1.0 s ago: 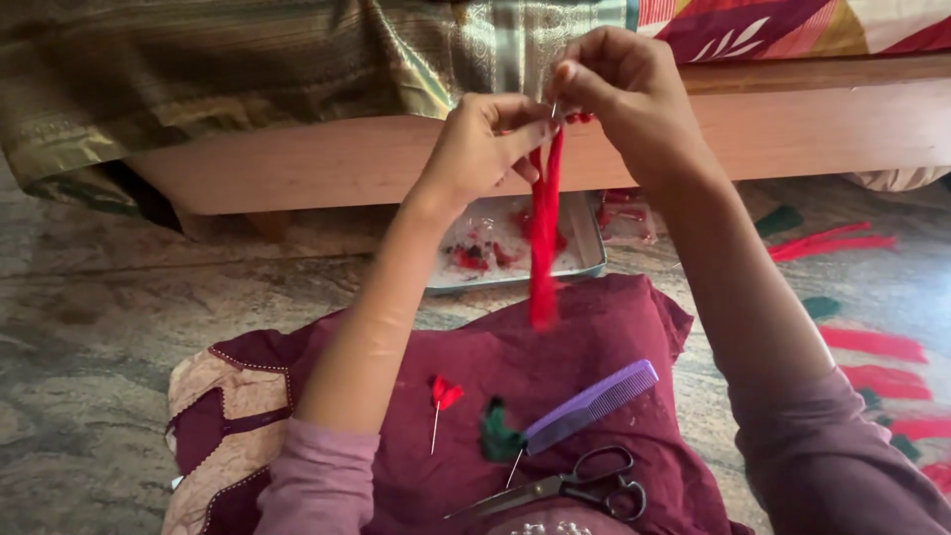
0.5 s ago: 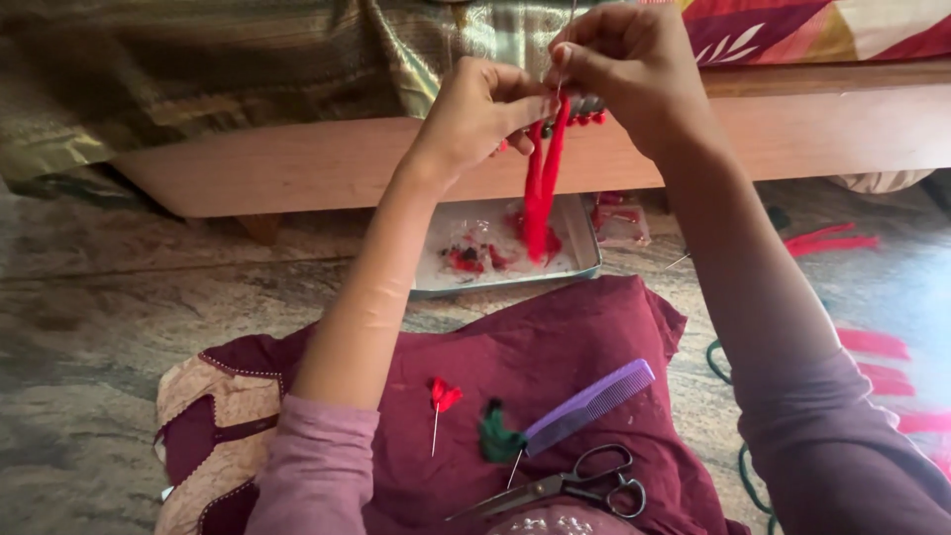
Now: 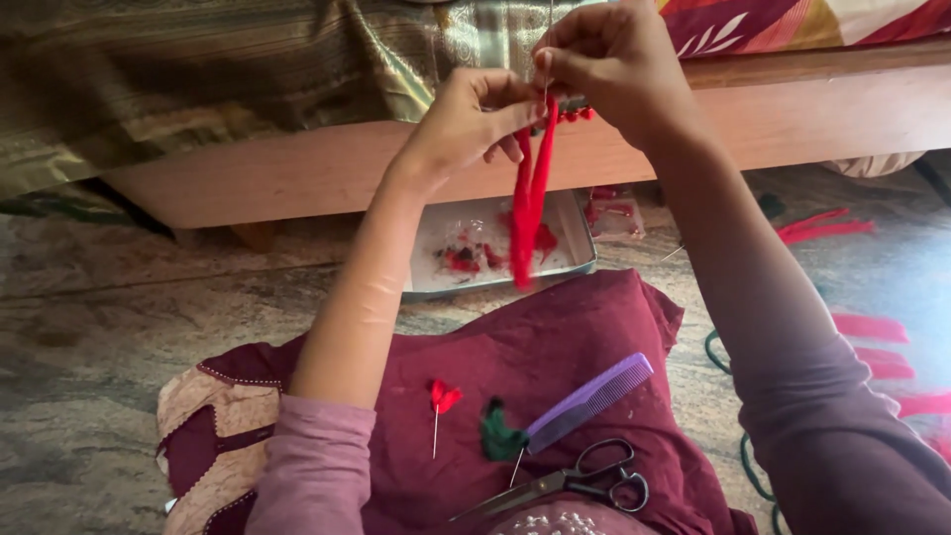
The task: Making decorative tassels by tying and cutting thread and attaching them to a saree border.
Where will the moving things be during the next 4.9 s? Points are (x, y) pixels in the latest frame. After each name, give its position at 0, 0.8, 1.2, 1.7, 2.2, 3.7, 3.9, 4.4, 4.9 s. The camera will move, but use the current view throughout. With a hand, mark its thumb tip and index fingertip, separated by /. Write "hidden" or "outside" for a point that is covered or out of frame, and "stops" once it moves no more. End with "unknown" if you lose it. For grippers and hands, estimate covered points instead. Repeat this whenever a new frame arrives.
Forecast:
red thread bundle on a needle: (529, 186) (554, 180) (569, 176) (510, 204) (502, 207) (495, 242) (494, 242) (476, 241) (481, 214)
left hand: (541, 109)/(538, 118) (508, 290)/(511, 291) (529, 117)/(541, 105) (508, 117)/(516, 118) (469, 163)/(461, 174) (469, 163)/(475, 165) (469, 164)/(474, 167) (470, 157)/(477, 162) (473, 151)/(477, 157)

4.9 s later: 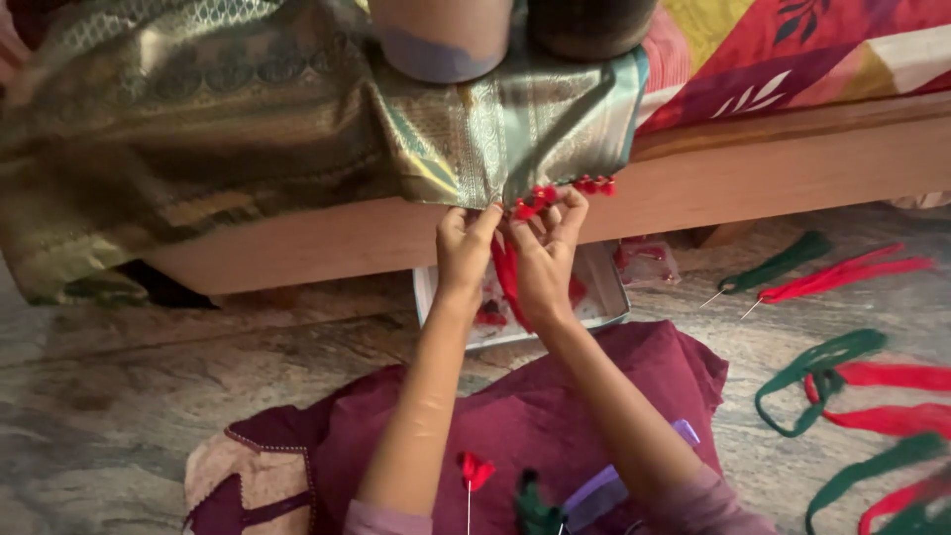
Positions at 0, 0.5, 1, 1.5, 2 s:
red thread bundle on a needle: (504, 273) (505, 278) (513, 294) (527, 264) (546, 263)
left hand: (494, 205)/(497, 210) (485, 183)/(503, 206) (488, 176)/(501, 193) (518, 204)/(519, 181) (532, 197)/(545, 173)
right hand: (514, 217)/(533, 191) (499, 208)/(500, 208) (522, 202)/(515, 215) (537, 187)/(541, 184) (539, 154)/(529, 148)

